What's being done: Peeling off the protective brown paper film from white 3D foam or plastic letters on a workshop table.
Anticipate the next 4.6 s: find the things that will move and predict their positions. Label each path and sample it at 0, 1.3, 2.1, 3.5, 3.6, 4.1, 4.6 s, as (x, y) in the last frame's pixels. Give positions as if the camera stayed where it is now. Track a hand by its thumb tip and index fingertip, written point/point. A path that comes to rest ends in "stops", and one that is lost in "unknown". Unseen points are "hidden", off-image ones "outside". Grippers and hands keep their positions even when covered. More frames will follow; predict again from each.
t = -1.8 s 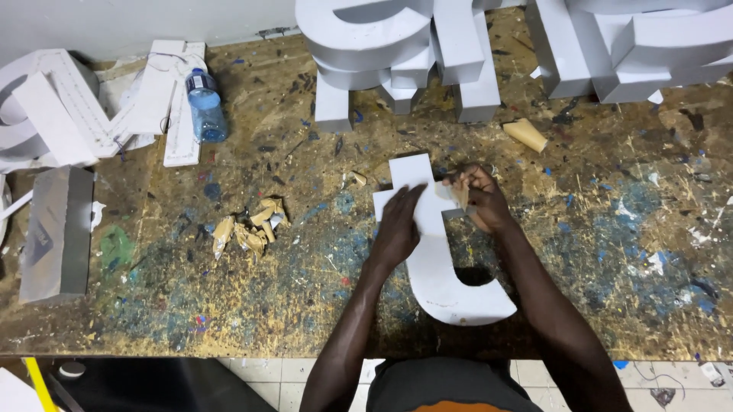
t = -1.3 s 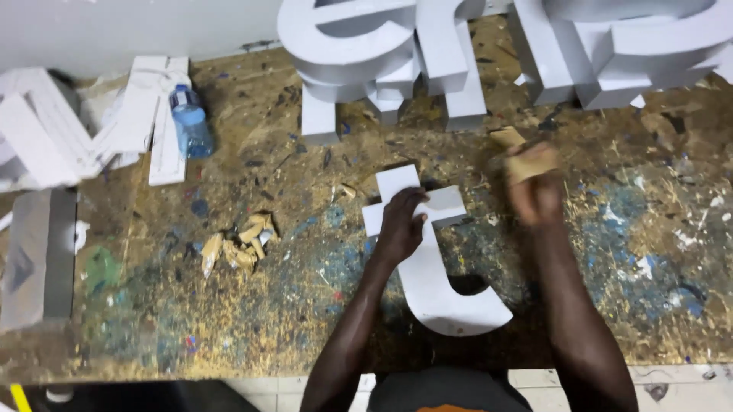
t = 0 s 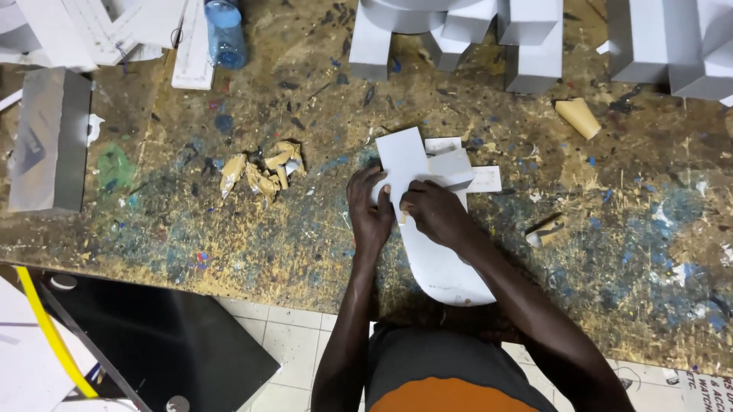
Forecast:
white 3D letter t: (421, 217) (419, 216) (422, 216) (434, 232) (429, 233) (423, 227) (420, 219)
long curled brown paper piece: (403, 216) (410, 224) (447, 241) (501, 174) stops
left hand: (384, 186)/(386, 175) (403, 194)/(396, 184) (400, 195)/(396, 185) (412, 262)/(407, 234) (436, 278)/(407, 236) (440, 289)/(404, 237) (435, 283)/(404, 233)
right hand: (411, 210)/(406, 207) (421, 226)/(408, 226) (466, 230)/(467, 233) (486, 259)/(479, 252) (448, 258)/(445, 252) (413, 254)/(412, 249) (417, 256)/(410, 252)

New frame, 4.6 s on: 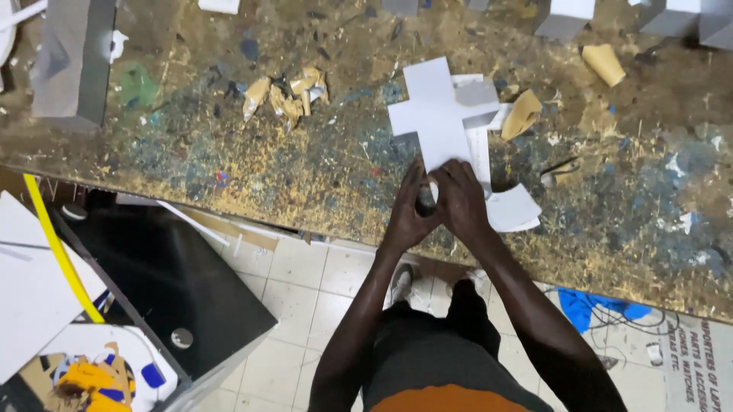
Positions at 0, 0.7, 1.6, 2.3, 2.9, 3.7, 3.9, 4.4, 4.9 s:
wide curled brown paper piece: hidden hidden (449, 192) (493, 201) (483, 207) (516, 202) (537, 201) (634, 141) (598, 199)
left hand: (451, 207)/(424, 159) (450, 211)/(422, 164) (451, 143)/(460, 135) (472, 161)/(470, 156) (477, 164)/(478, 164) (505, 171)/(486, 176) (502, 171)/(486, 179) (499, 197)/(512, 195) (503, 192)/(507, 195)
right hand: (435, 185)/(428, 179) (433, 185)/(436, 175) (448, 189)/(439, 194) (500, 167)/(504, 168) (468, 225)/(494, 210) (522, 200)/(537, 181) (553, 197)/(566, 182) (639, 159)/(657, 128) (534, 187)/(542, 180)

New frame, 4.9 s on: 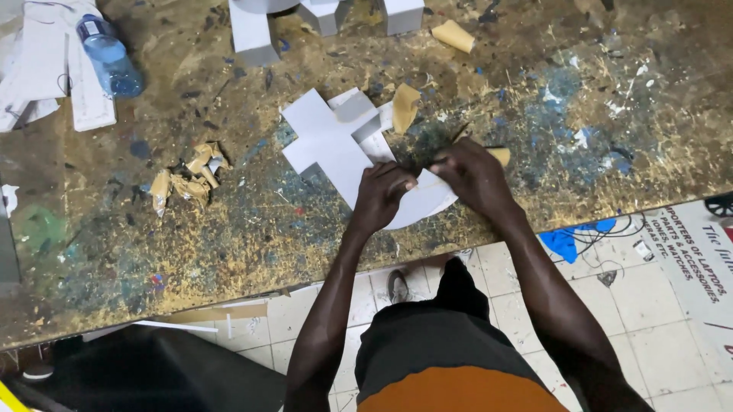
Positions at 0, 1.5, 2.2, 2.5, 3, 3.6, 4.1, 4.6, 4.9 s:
small brown paper strip: hidden hidden hidden hidden (437, 174) (432, 168) (468, 141) (471, 135) (471, 135)
left hand: (413, 183)/(417, 184) (396, 168)/(396, 143) (408, 177)/(414, 166) (420, 180)/(426, 170) (427, 172)/(426, 172) (407, 154)/(410, 155) (415, 161)/(414, 156) (424, 152)/(418, 155) (428, 152)/(421, 156)
right hand: (432, 168)/(436, 160) (421, 188)/(420, 177) (423, 177)/(426, 175) (440, 163)/(434, 159) (454, 175)/(455, 172) (451, 174)/(450, 165) (464, 141)/(472, 131) (447, 175)/(439, 170) (442, 180)/(440, 172)

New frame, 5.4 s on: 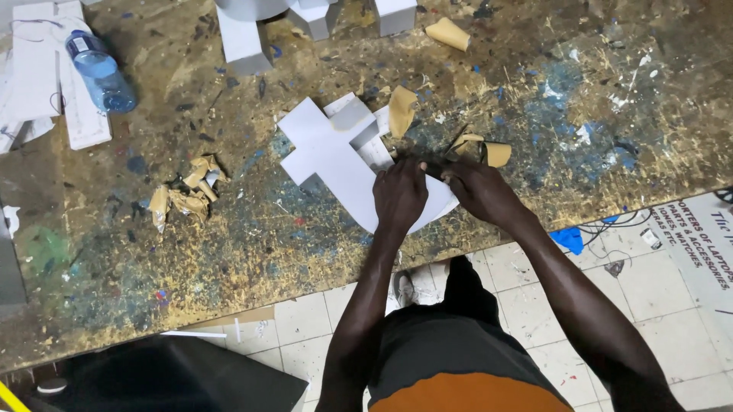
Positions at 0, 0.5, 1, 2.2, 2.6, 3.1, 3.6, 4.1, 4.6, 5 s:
left hand: (422, 162)/(417, 166) (396, 162)/(400, 146) (376, 165)/(378, 150) (378, 165)/(378, 150) (341, 171)/(327, 160) (330, 144)/(321, 131) (326, 144)/(319, 133) (319, 141)/(321, 139) (330, 132)/(339, 126) (325, 126)/(331, 128)
right hand: (451, 175)/(441, 168) (452, 166)/(449, 156) (413, 193)/(411, 185) (431, 166)/(422, 161) (414, 158)/(413, 139) (342, 125)/(345, 126) (339, 123)/(344, 125) (339, 122)/(343, 128) (341, 113)/(346, 118) (348, 115)/(347, 107)

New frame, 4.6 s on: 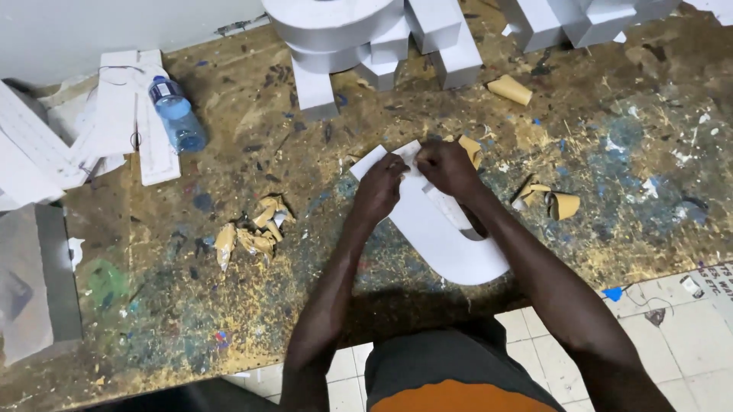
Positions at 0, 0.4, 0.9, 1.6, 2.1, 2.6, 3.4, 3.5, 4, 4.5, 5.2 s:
pile of crumpled brown paper scraps: (253, 230) (253, 230) (253, 230) (253, 230) (253, 230) (253, 230) (262, 220) (269, 216) (330, 192) (465, 144) (522, 207)
wide curled brown paper piece: (564, 205) (564, 205) (564, 205) (564, 205) (564, 205) (564, 205) (564, 205) (564, 205) (564, 205) (564, 205) (522, 210)
squarish brown paper piece: hidden hidden hidden (422, 165) (410, 158) (487, 94) hidden hidden hidden hidden hidden
left hand: (402, 177)/(411, 173) (396, 172)/(403, 174) (396, 180)/(406, 175) (400, 179)/(414, 163) (418, 182)/(407, 147) (419, 187)/(406, 150) (278, 226)/(223, 228) (270, 222)/(241, 218) (317, 190)/(307, 173) (452, 174)/(447, 162) (477, 194)/(478, 180)
right hand: (417, 161)/(420, 165) (425, 163)/(424, 156) (426, 158)/(422, 155) (424, 165)/(419, 156) (410, 181)/(419, 162) (508, 91)/(502, 91) (281, 193)/(286, 192) (280, 215)/(280, 216) (336, 200)/(359, 151) (478, 137)/(474, 128) (548, 214)/(537, 187)

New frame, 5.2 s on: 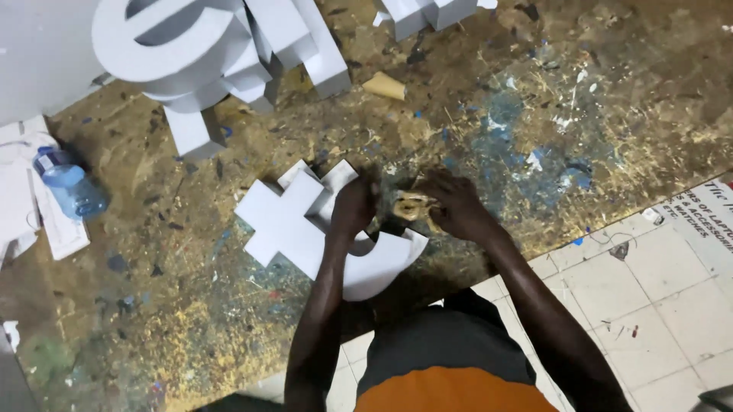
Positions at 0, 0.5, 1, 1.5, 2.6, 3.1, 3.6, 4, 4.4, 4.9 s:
white 3D letter t: (312, 245) (312, 245) (312, 245) (312, 245) (312, 245) (312, 245) (312, 245) (312, 245) (302, 248) (286, 256)
pile of crumpled brown paper scraps: (412, 205) (436, 151) (462, 112) (465, 151) outside outside outside hidden hidden hidden
rolled brown paper piece: (385, 86) (381, 87) (418, 96) hidden hidden hidden hidden hidden hidden hidden
left hand: (373, 198)/(373, 183) (401, 127)/(394, 95) (435, 90)/(428, 99) (442, 156)/(441, 142) outside outside outside outside (330, 374)/(330, 362) (293, 302)/(263, 285)
right hand: (432, 210)/(416, 186) (446, 159)/(438, 134) (464, 122)/(471, 106) (472, 150)/(463, 153) outside outside outside (297, 375)/(287, 360) (322, 323)/(315, 299) (328, 320)/(305, 298)

